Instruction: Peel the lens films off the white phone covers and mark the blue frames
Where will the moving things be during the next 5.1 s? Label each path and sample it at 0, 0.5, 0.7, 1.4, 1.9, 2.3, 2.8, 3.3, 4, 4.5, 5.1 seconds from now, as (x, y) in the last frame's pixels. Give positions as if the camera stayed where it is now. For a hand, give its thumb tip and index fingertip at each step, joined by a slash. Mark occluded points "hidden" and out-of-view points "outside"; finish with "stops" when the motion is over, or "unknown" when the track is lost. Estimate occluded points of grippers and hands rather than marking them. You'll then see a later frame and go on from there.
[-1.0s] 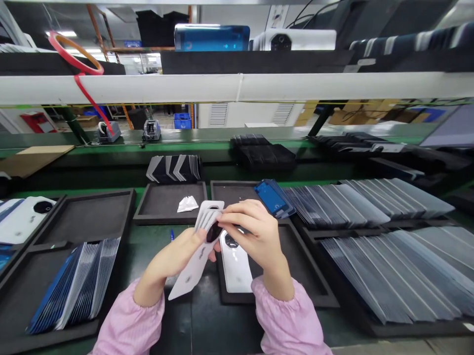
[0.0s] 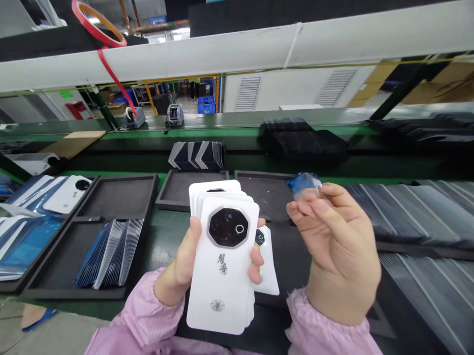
stack of white phone covers: (221, 254) (217, 254) (216, 255) (214, 259) (216, 262) (216, 260) (215, 260) (215, 258) (213, 260) (212, 261) (211, 264)
white phone cover: (222, 263) (218, 263) (218, 264) (214, 267) (216, 271) (216, 269) (215, 270) (216, 267) (214, 271) (213, 272) (211, 273)
clear lens film: (306, 188) (306, 201) (304, 201) (302, 201) stops
left hand: (192, 213)/(259, 223) (188, 215)/(258, 224) (185, 214)/(256, 223) (182, 214)/(255, 223) (184, 215)/(257, 227) (183, 214)/(256, 227) (186, 216)/(258, 226) (182, 219)/(256, 226) (180, 220)/(255, 226) (181, 219)/(256, 226) (179, 216)/(255, 228)
right hand: (308, 197)/(320, 194) (303, 201)/(321, 192) (303, 202)/(320, 193) (301, 202)/(317, 193) (298, 202)/(316, 194) (300, 204)/(319, 196) (296, 203)/(317, 194) (297, 203)/(315, 193) (292, 203)/(312, 195) (292, 203)/(312, 194) (296, 203)/(315, 194)

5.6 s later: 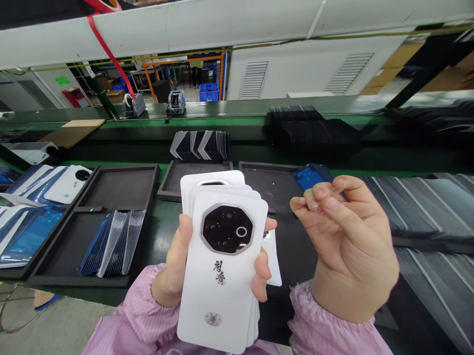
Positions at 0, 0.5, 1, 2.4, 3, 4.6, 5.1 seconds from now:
stack of white phone covers: (219, 260) (220, 259) (229, 235) (217, 229) (120, 208) (109, 105) (104, 115)
white phone cover: (220, 272) (220, 271) (230, 240) (218, 233) (129, 210) (117, 113) (112, 121)
clear lens film: (319, 196) (320, 197) (298, 210) hidden hidden hidden hidden
small piece of red tape: hidden hidden hidden hidden (142, 107) (135, 93) (159, 95)
left hand: (183, 211)/(265, 223) (182, 213)/(265, 224) (217, 196)/(265, 213) (197, 192)/(251, 201) (113, 185)/(134, 170) (96, 78)/(124, 80) (86, 85)/(117, 84)
right hand: (315, 196)/(336, 187) (316, 195)/(337, 187) (307, 195)/(331, 184) (227, 161)/(236, 156) (134, 95)/(141, 98) (133, 80)/(133, 93) (158, 88)/(158, 97)

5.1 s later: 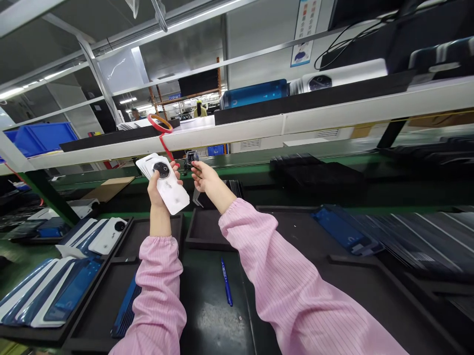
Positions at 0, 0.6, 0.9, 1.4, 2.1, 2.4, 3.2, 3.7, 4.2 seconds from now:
stack of white phone covers: (164, 182) (159, 201) (206, 236) (234, 256) (234, 258) (232, 259) (228, 254) stops
white phone cover: (167, 185) (163, 204) (210, 240) (237, 261) (238, 265) (236, 265) (230, 261) (230, 260) (229, 258)
small piece of red tape: (192, 164) (205, 182) (217, 204) (231, 228) (228, 230) (228, 229) (227, 230) (229, 231) hidden
left hand: (159, 168)/(173, 164) (150, 186)/(170, 179) (197, 213)/(218, 209) (219, 226)/(242, 225) (221, 227)/(241, 225) (221, 228)/(241, 226) (219, 228)/(242, 229) (225, 232)/(249, 239) (221, 230)/(245, 247)
right hand: (192, 160)/(191, 165) (201, 177)/(203, 182) (216, 202)/(215, 204) (238, 226)/(230, 229) (237, 232)/(226, 233) (236, 232)/(226, 232) (233, 231)/(227, 234) (233, 229)/(230, 237) (231, 229)/(244, 234)

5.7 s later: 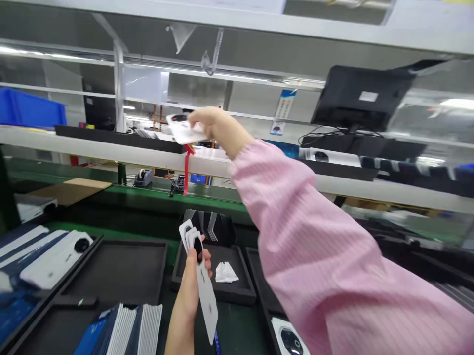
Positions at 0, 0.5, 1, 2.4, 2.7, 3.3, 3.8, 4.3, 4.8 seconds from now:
stack of white phone covers: (201, 281) (205, 280) (208, 279) outside outside (320, 354) outside (324, 345) (300, 325)
white phone cover: (204, 286) (208, 286) (211, 285) outside outside outside outside outside (307, 336)
clear lens film: hidden hidden (208, 249) (346, 351) (378, 353) (379, 301) (373, 298) (366, 314) (350, 318)
right hand: (195, 128)/(191, 125) (154, 123)/(157, 124) (141, 121)/(159, 126) (354, 334)/(359, 352) (400, 346)/outside (377, 307)/(380, 317) (367, 298)/(369, 309) (371, 301)/(363, 298) (354, 313)/(358, 307)

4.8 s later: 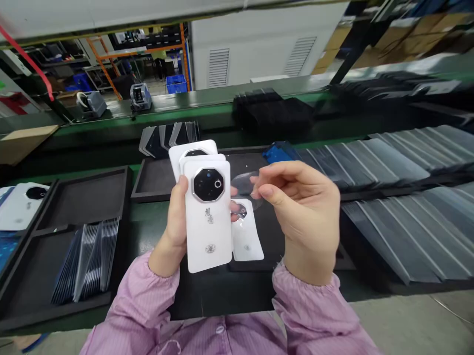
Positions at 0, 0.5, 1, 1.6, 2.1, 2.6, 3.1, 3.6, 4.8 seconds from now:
stack of white phone covers: (204, 207) (221, 215) (223, 214) (221, 217) (211, 220) (200, 224) (217, 220) (211, 213) (208, 225)
white phone cover: (208, 214) (221, 224) (221, 224) (220, 225) (236, 204) (248, 186) (229, 171) (223, 163) (233, 172)
clear lens film: (247, 188) (234, 197) (236, 203) (234, 201) (242, 179) (249, 162) hidden hidden hidden
clear lens film: hidden hidden hidden hidden hidden (198, 179) (224, 199) (214, 191) (297, 162)
left hand: (185, 171)/(229, 186) (214, 176)/(249, 192) (221, 181)/(250, 199) (216, 181)/(250, 205) unknown
right hand: (251, 182)/(262, 174) (249, 186)/(263, 160) (244, 201)/(255, 158) (234, 192)/(242, 165) unknown

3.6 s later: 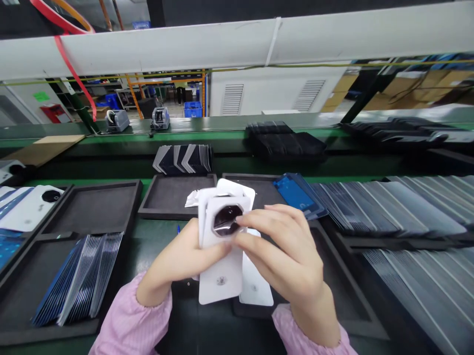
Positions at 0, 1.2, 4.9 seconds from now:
stack of white phone covers: (222, 244) (220, 259) hidden
white phone cover: (238, 192) (250, 205) hidden
clear lens film: (229, 222) (320, 205) hidden
left hand: (236, 240)/(238, 221) (235, 260)/(244, 237) unknown
right hand: (246, 234)/(239, 244) (318, 197)/(327, 204) unknown

